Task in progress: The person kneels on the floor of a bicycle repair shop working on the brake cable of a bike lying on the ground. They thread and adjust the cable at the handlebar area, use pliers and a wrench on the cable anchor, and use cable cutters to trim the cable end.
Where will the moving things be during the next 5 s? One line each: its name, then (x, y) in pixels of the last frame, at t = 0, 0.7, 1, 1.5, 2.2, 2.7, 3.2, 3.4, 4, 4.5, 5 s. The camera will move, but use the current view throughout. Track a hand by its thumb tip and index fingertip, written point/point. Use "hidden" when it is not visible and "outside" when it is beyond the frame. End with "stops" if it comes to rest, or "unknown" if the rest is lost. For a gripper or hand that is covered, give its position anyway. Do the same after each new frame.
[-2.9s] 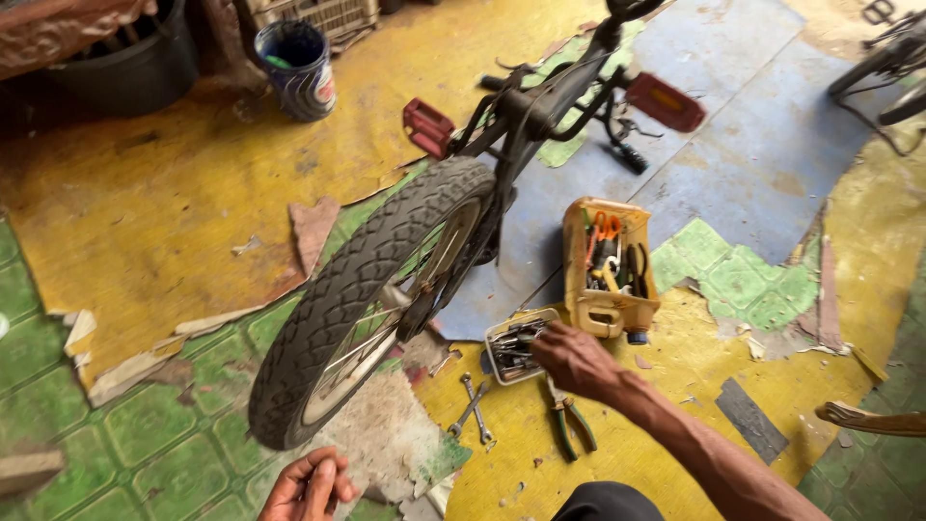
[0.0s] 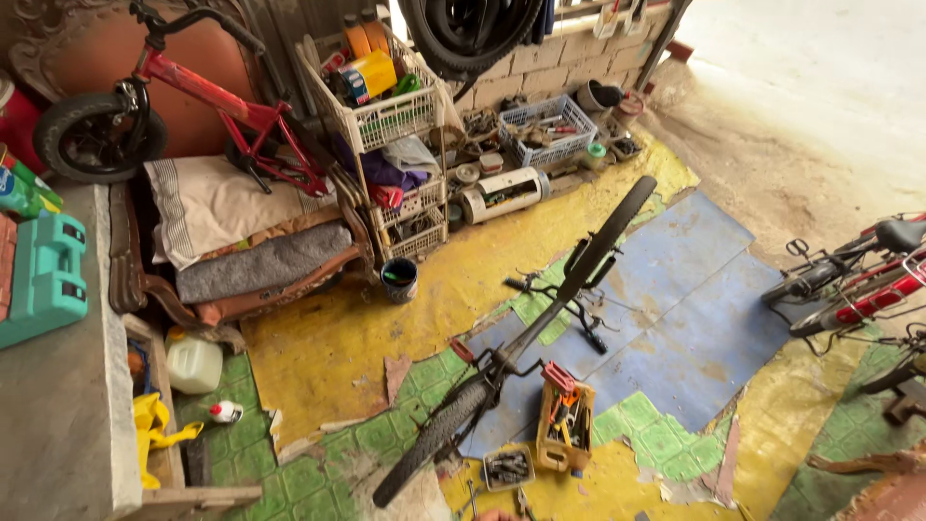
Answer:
small metal fitting: hidden (622, 410) (670, 393) (841, 375) (858, 307) (804, 226) (767, 218) (744, 239) (684, 269) hidden hidden
left hand: (526, 495)/(523, 497) (616, 408)/(610, 417) (662, 389)/(652, 398) (832, 375)/(818, 385) (857, 308)/(846, 322) (804, 229)/(799, 241) (767, 220)/(761, 229) (751, 239)/(742, 239) (687, 268)/(684, 269) (609, 282)/(608, 286) (584, 292)/(584, 296)
right hand: (545, 520)/(528, 507) (638, 407)/(636, 401) (687, 391)/(683, 387) (868, 372)/(857, 365) (883, 295)/(871, 292) (816, 215)/(806, 215) (774, 206)/(764, 207) (767, 212)/(758, 213) (702, 252)/(697, 253) (608, 274)/(601, 270) (604, 281)/(599, 283)

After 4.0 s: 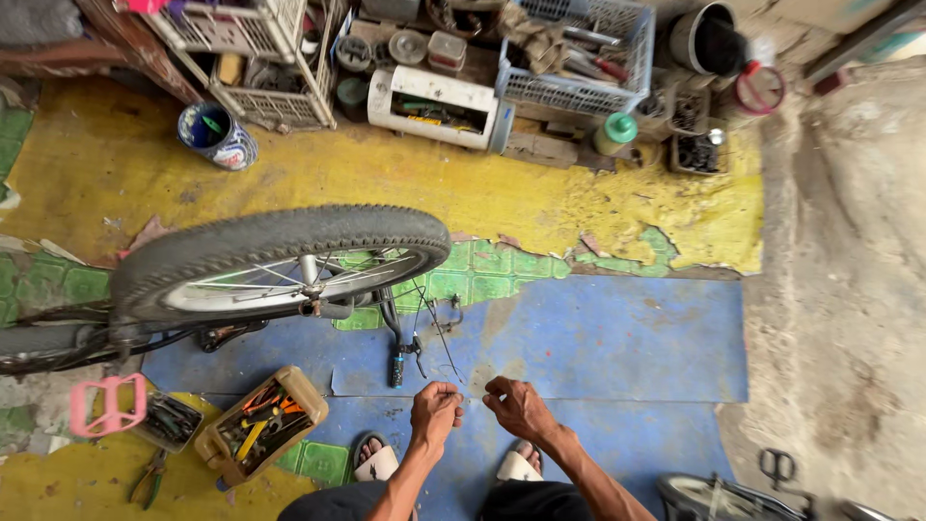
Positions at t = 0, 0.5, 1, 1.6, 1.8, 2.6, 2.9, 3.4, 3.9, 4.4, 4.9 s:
long black brake cable: hidden hidden (380, 312) (434, 307) (403, 309) (468, 310) (478, 299) (471, 314) (499, 303) (519, 299) (520, 287)
left hand: (459, 397)/(458, 394) (392, 322)/(393, 326) (351, 310)/(358, 314) (356, 307)/(364, 306) (357, 307)/(365, 306) (380, 304)/(383, 311) (395, 303)/(397, 305) (432, 311)/(436, 308) (401, 297)/(403, 299) (430, 323)/(431, 324) (406, 327)/(408, 324)
right hand: (487, 397)/(490, 390) (387, 313)/(384, 300) (399, 314)/(393, 313) (469, 305)/(453, 287) (414, 320)/(409, 297) (536, 301)/(534, 299) (545, 295)/(540, 283) (462, 319)/(459, 311) (565, 304)/(566, 302) (581, 298)/(580, 291) (595, 315)/(595, 316)

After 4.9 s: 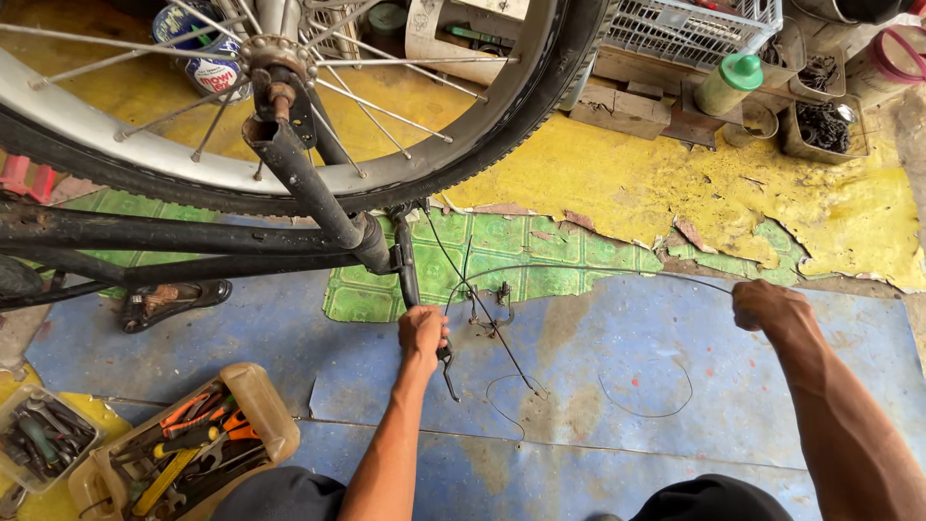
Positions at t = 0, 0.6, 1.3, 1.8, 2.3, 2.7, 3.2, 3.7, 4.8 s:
long black brake cable: (608, 269) (653, 323) (648, 314) (554, 300) (554, 300) (554, 300) (582, 286) (579, 288) (599, 298)
left hand: (437, 309)/(440, 306) (422, 347)/(423, 359) (436, 316)/(452, 329) (458, 316)/(453, 317) (448, 334)/(442, 331) (441, 334)/(442, 328) (446, 343)/(446, 335) (444, 344)/(440, 337) (445, 344)/(443, 329)
right hand: (744, 308)/(740, 311) (490, 327)/(490, 323) (451, 327)/(451, 330) (522, 307)/(518, 308) (508, 323)/(511, 320) (470, 303)/(472, 301) (441, 319)/(449, 326) stops

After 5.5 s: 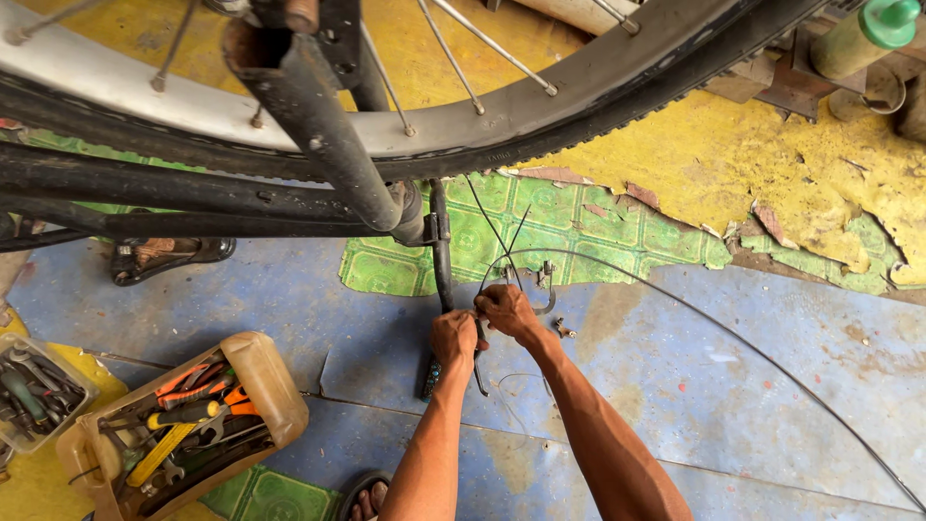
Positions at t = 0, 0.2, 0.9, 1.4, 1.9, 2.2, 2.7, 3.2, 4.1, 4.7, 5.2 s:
long black brake cable: (702, 314) (702, 314) (706, 324) (706, 324) (706, 324) (706, 324) (693, 316) (684, 311) stops
left hand: (470, 309)/(479, 314) (473, 307)/(480, 322) (451, 308)/(456, 319) (430, 325)/(430, 340) (432, 333)/(434, 336) (445, 330)/(433, 333) (474, 344)/(460, 329) (484, 346)/(473, 336) (483, 349)/(472, 333) stops
right hand: (479, 297)/(480, 309) (479, 310)/(481, 309) (478, 361)/(477, 361) (476, 361)/(476, 361) (475, 360)/(473, 362) (478, 360)/(474, 352) (477, 306)/(471, 309) (470, 311)/(473, 318) (468, 299)/(467, 305) (470, 310)/(472, 311) (474, 311)/(474, 310)

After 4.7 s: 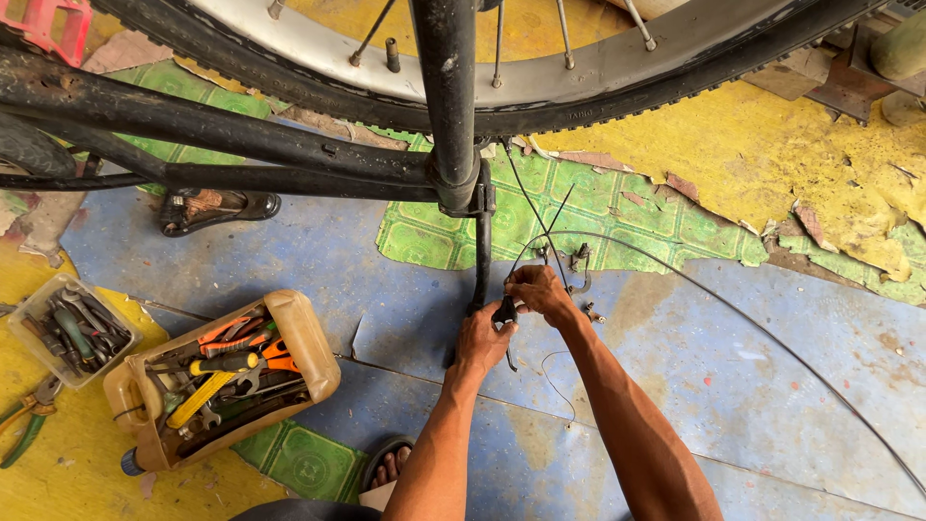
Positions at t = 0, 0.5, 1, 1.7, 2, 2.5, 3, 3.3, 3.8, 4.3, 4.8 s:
long black brake cable: (716, 297) (719, 298) (719, 296) (726, 300) (729, 304) (720, 299) (721, 297) (718, 293) (708, 290) (704, 288) (702, 283)
left hand: (517, 325)/(505, 307) (517, 324)/(503, 302) (501, 292)/(509, 287) (499, 291)/(510, 292) (501, 293)/(510, 292) (500, 301)/(508, 299) (500, 304)/(509, 307) (504, 307)/(501, 303) (507, 345)/(487, 337) (509, 339)/(497, 343) (495, 346)/(491, 339)

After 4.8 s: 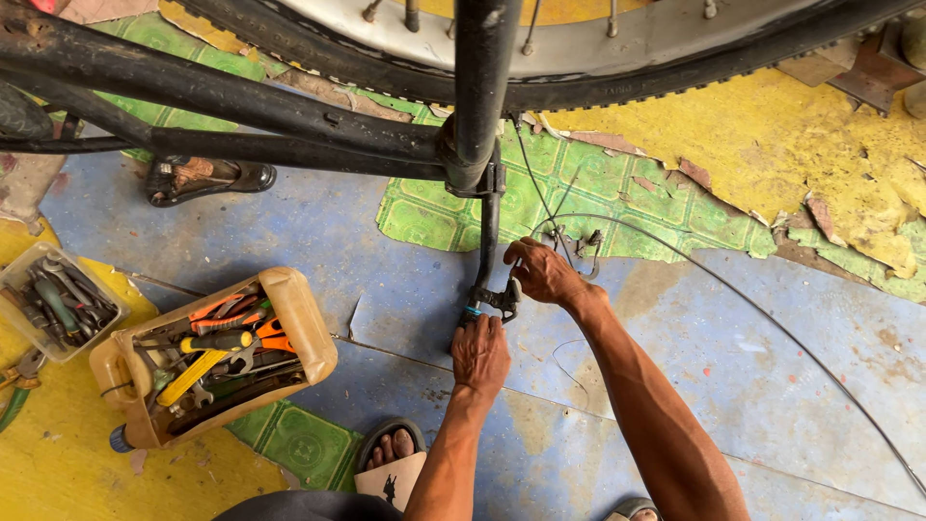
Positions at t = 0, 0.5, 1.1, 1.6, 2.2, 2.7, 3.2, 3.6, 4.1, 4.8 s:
long black brake cable: (716, 276) (734, 286) (746, 298) (746, 298) (746, 298) (742, 295) (736, 295) (732, 288) stops
right hand: (513, 270)/(508, 262) (514, 277)/(511, 264) (519, 313)/(516, 313) (513, 312)/(513, 316) (514, 311)/(514, 312) (516, 270)/(515, 266) (517, 271)/(519, 281) (515, 273)/(521, 285) (515, 274)/(515, 280) (514, 273)/(518, 270)

